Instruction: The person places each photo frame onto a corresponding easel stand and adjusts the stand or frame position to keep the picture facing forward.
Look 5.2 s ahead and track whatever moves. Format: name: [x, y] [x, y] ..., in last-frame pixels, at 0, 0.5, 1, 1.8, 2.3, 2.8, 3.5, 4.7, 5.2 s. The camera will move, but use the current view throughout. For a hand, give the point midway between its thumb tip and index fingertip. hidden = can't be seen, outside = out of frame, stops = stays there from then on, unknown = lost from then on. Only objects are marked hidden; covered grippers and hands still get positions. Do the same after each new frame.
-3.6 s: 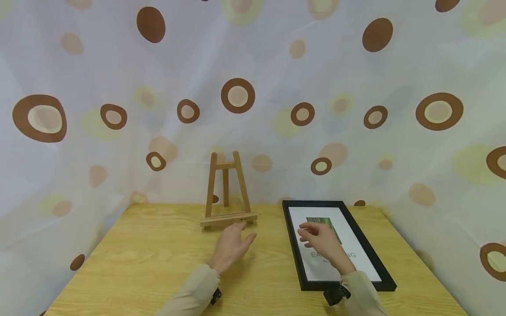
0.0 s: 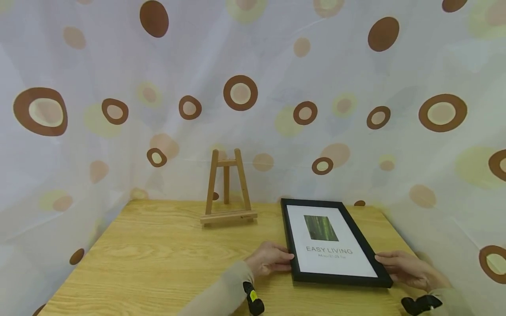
black photo frame: [330, 238] [327, 238] [322, 238] [321, 232] [318, 232] [316, 231] [310, 225] [304, 208] [297, 200]
left hand: [297, 252] [296, 253] [294, 255] [290, 251] [288, 250] [286, 251] [281, 249] [270, 232] [262, 228]
right hand: [373, 256] [375, 259] [367, 258] [363, 255] [365, 254] [363, 253] [357, 250] [348, 238] [340, 232]

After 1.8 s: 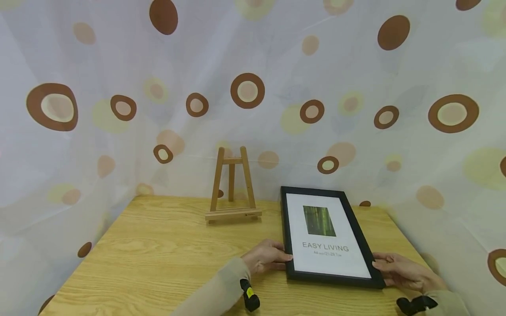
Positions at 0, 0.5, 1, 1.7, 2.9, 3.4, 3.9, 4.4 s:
black photo frame: [326, 232] [323, 231] [321, 231] [315, 225] [309, 207] [303, 199] [287, 196] [269, 189]
left hand: [295, 250] [292, 249] [291, 250] [286, 248] [275, 230] [267, 226] [252, 222] [236, 216]
right hand: [369, 255] [370, 254] [368, 254] [362, 250] [353, 238] [345, 231] [328, 226] [311, 219]

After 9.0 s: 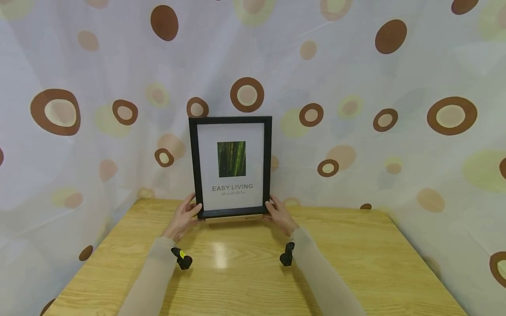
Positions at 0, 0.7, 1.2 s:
black photo frame: [232, 169] [239, 170] [247, 171]
small wooden easel: [234, 219] [239, 221] [246, 224]
left hand: [206, 196] [213, 199] [220, 201]
right hand: [272, 196] [280, 200] [287, 203]

